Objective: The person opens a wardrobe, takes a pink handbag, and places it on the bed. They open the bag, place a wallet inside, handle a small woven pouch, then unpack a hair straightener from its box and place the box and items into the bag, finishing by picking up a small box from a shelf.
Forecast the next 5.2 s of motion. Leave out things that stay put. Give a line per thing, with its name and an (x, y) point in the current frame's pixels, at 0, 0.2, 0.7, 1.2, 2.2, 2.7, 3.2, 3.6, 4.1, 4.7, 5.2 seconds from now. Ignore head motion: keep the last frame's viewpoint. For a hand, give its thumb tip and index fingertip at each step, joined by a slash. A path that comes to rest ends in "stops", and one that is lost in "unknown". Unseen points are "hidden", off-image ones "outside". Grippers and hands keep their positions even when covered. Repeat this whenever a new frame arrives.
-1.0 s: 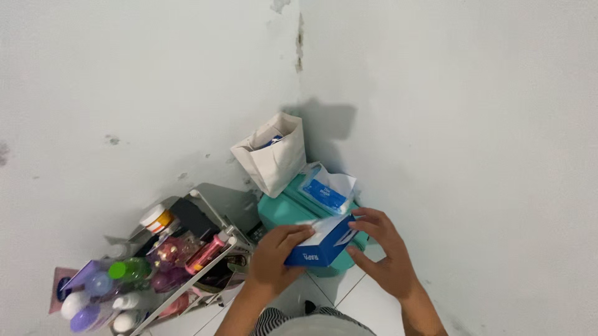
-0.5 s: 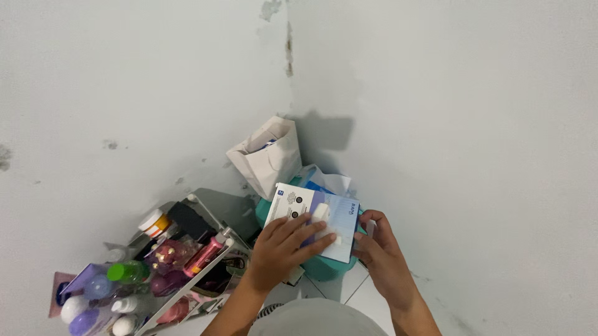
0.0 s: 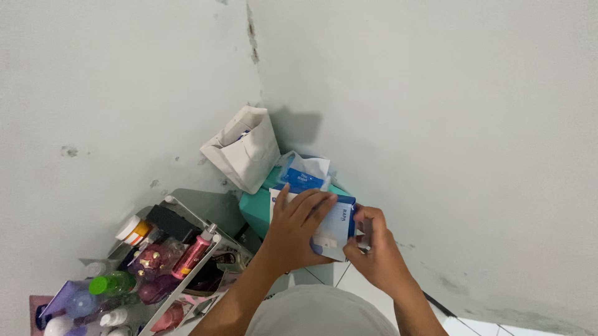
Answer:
blue and white charger box: (316, 224) (316, 227) (321, 243) (324, 285) outside outside outside outside hidden hidden outside
left hand: (340, 257)/(333, 198) (342, 261)/(333, 204) (341, 279)/(327, 217) (334, 330)/(327, 261) outside outside outside outside unknown
right hand: (347, 242)/(356, 216) (349, 245)/(357, 219) (356, 261)/(360, 231) (347, 322)/(361, 288) outside outside unknown

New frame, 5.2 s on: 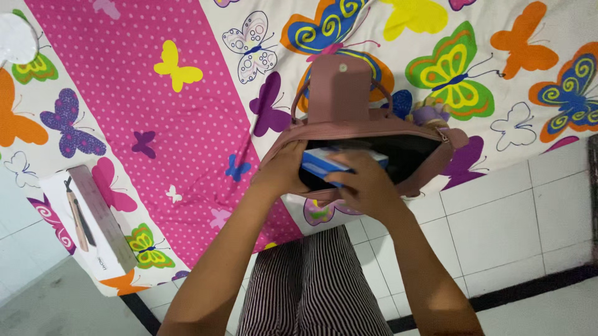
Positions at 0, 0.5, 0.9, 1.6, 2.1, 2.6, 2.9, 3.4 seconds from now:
blue and white charger box: (340, 165) (326, 134) (322, 135) (315, 137) (330, 148) (319, 198) (319, 198) hidden
pink handbag: (363, 154) (358, 140) (355, 137) (355, 142) (365, 158) (365, 165) stops
left hand: (309, 190)/(306, 135) (309, 191)/(309, 122) (313, 193)/(315, 113) (313, 198)/(317, 116) (270, 200)/(242, 134) (221, 311)/(178, 271) outside outside
right hand: (343, 191)/(335, 180) (308, 174)/(296, 170) (304, 151)/(300, 143) (317, 148)/(314, 125) (337, 168)/(351, 147) (225, 289)/(229, 263) outside outside

